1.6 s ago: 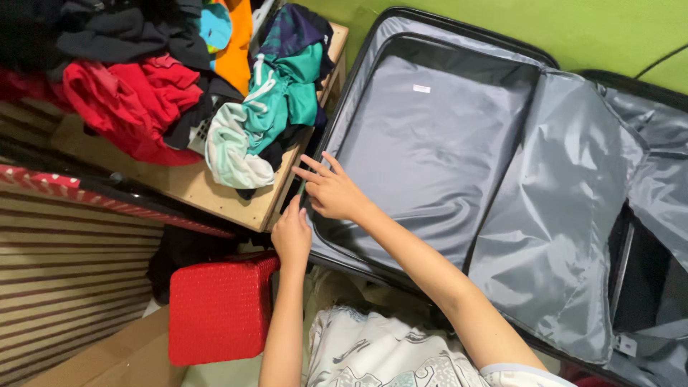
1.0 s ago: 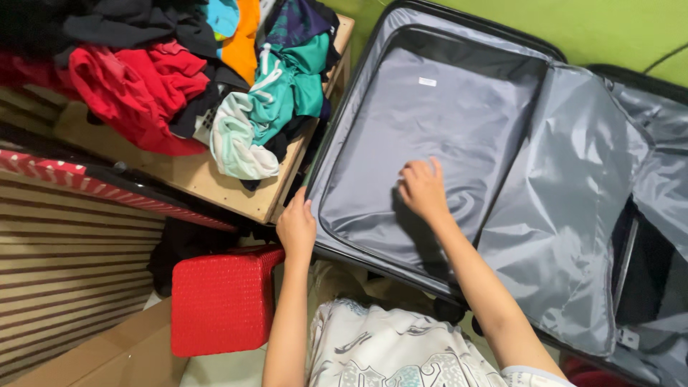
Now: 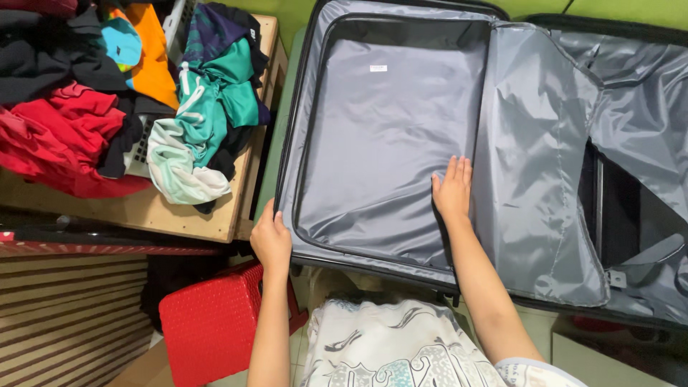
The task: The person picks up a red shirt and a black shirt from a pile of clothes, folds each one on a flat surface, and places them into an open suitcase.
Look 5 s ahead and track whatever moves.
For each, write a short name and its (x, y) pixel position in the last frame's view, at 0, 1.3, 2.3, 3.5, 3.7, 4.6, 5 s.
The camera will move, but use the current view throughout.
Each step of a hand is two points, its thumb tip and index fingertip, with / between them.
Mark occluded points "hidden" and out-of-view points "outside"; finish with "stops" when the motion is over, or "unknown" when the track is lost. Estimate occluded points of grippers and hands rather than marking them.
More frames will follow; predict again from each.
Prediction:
open black suitcase with gray lining: (484, 156) (570, 172) (614, 183) (651, 193) (651, 193) (627, 168) (613, 178)
left hand: (278, 214)/(273, 198) (365, 220)/(362, 203) (432, 239)/(427, 217) (442, 244)/(434, 219) (439, 242)/(431, 219) (422, 234)/(419, 219) (391, 208)/(390, 194)
right hand: (434, 176)/(456, 157) (506, 192)/(524, 178) (535, 203)/(554, 192) (474, 229)/(470, 216) (454, 226)/(459, 227) (422, 214)/(428, 196) (413, 199)/(424, 176)

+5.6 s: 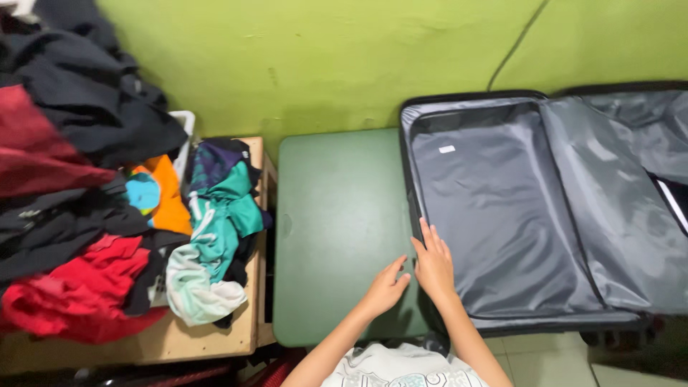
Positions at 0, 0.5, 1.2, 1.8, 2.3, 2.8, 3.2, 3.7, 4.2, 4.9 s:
open black suitcase with gray lining: (559, 210) (604, 210) (618, 199) (617, 199) (92, 164) stops
dark red Arsenal jersey: (32, 145) (32, 145) (32, 145) (32, 145) (32, 145) (32, 145) (32, 145) (32, 145) (32, 145) outside
left hand: (406, 278)/(403, 257) (436, 288)/(440, 250) (446, 290)/(448, 254) (442, 292)/(447, 254) (407, 271)/(385, 230) (343, 260)/(328, 236) (279, 261)/(269, 248) (182, 252)/(156, 240) (8, 180)/outside (8, 124)/outside
right hand: (422, 261)/(414, 238) (433, 267)/(429, 243) (446, 264)/(440, 239) (443, 266)/(437, 241) (398, 254)/(416, 215) (372, 233)/(364, 218) (317, 224)/(319, 223) (225, 219)/(208, 203) (95, 200)/(56, 166) (78, 182)/(64, 182)

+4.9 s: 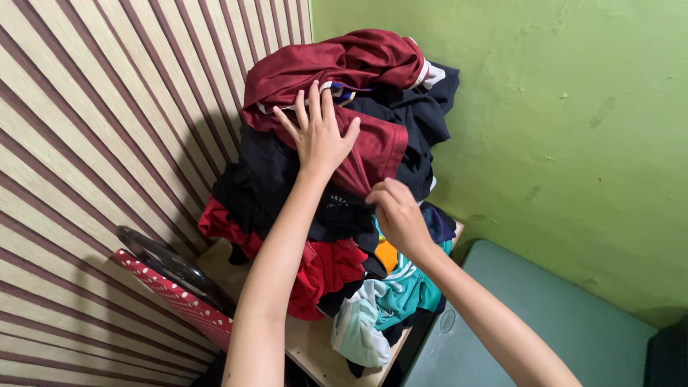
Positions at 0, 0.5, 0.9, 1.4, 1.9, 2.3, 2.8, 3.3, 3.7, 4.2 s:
dark red Arsenal jersey: (335, 95) (333, 100) (341, 140) (380, 236) (471, 275) (518, 335) (473, 352) (475, 365) outside (500, 366)
left hand: (355, 122)/(325, 87) (328, 138)/(329, 95) (365, 205)/(378, 171) (417, 288)/(428, 255) (426, 290)/(437, 264) (429, 281)/(444, 268) (440, 306)/(443, 300) (450, 329)/(443, 309) outside (467, 284)/(466, 283)
right hand: (377, 205)/(372, 201) (380, 246)/(373, 237) (400, 206)/(399, 190) (438, 217)/(426, 215) (543, 265)/(527, 262) (654, 344)/(637, 374) outside outside outside outside

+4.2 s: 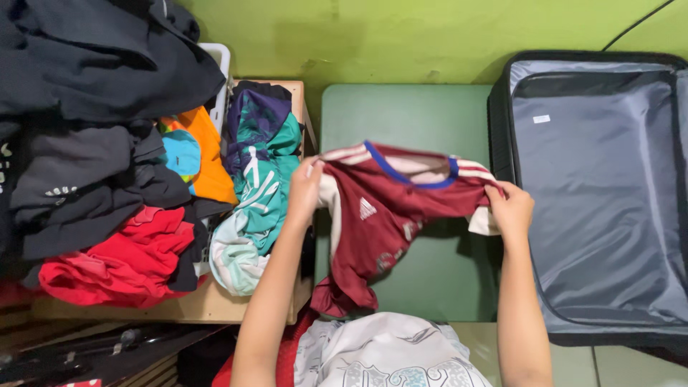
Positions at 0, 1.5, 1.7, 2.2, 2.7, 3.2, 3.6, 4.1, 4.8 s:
dark red Arsenal jersey: (385, 215) (387, 188) (383, 185) (379, 186) (378, 187) (379, 197) (379, 208) (386, 231) (385, 254)
left hand: (321, 164)/(324, 160) (351, 248)/(316, 234) (351, 255)/(328, 245) (351, 260)/(335, 252) (350, 263)/(336, 256) (349, 274)/(333, 265) (334, 284)/(325, 283) (337, 317)/(313, 296) (309, 334)/(297, 331)
right hand: (489, 185)/(493, 182) (420, 222)/(425, 220) (401, 227)/(406, 223) (391, 230)/(396, 217) (383, 234)/(385, 225) (396, 255)/(396, 248) (416, 280)/(415, 278) (454, 305)/(457, 296) (455, 365)/(463, 356)

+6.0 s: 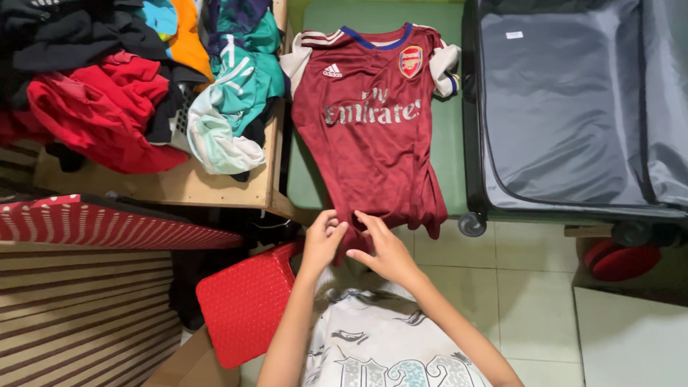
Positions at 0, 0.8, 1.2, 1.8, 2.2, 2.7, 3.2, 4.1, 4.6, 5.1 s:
dark red Arsenal jersey: (374, 129) (367, 112) (366, 104) (371, 104) (378, 106) (384, 108) (383, 102) (371, 107) (373, 94) (379, 88)
left hand: (344, 223)/(342, 213) (320, 154)/(320, 144) (313, 108)/(311, 96) (322, 67)/(306, 41) (354, 49)/(345, 13) (394, 57)/(382, 12) (336, 66)/(343, 48) (314, 46)/(317, 37) (335, 23)/(338, 15) (341, 23)/(341, 17)
right hand: (349, 255)/(358, 213) (362, 209)/(343, 189) (364, 201)/(347, 188) (380, 211)/(364, 191) (395, 221)/(380, 210) (393, 220)/(380, 214) (387, 175)/(391, 171) (387, 80)/(401, 75) (380, 61)/(383, 59) (418, 25)/(430, 10)

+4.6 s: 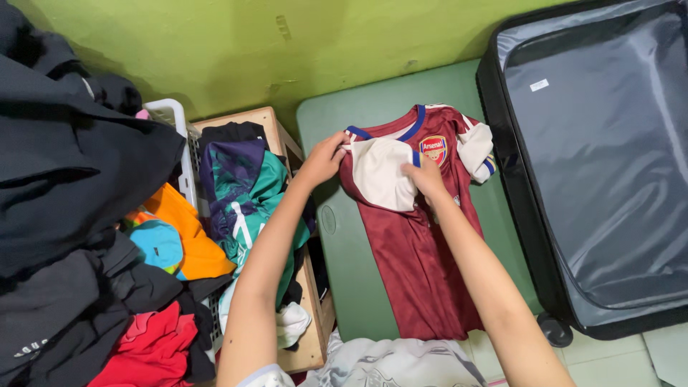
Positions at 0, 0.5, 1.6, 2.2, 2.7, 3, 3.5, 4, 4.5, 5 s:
dark red Arsenal jersey: (409, 218) (414, 209) (416, 210) (421, 222) (423, 234) (423, 234) (430, 245) (434, 255) (437, 257) (457, 294)
left hand: (344, 151)/(346, 142) (345, 132)/(344, 126) (372, 141)/(371, 124) (398, 202)/(394, 180) (402, 271)/(396, 250) (407, 312)/(397, 284) (406, 353)/(375, 323) (416, 377)/(391, 349) outside/(406, 373) outside
right hand: (403, 168)/(404, 159) (444, 126)/(456, 105) (437, 145)/(449, 120) (414, 211)/(425, 191) (429, 281)/(438, 266) (439, 309)/(449, 314) (451, 348)/(459, 333) (469, 355)/(476, 351) (492, 358)/(501, 362) outside

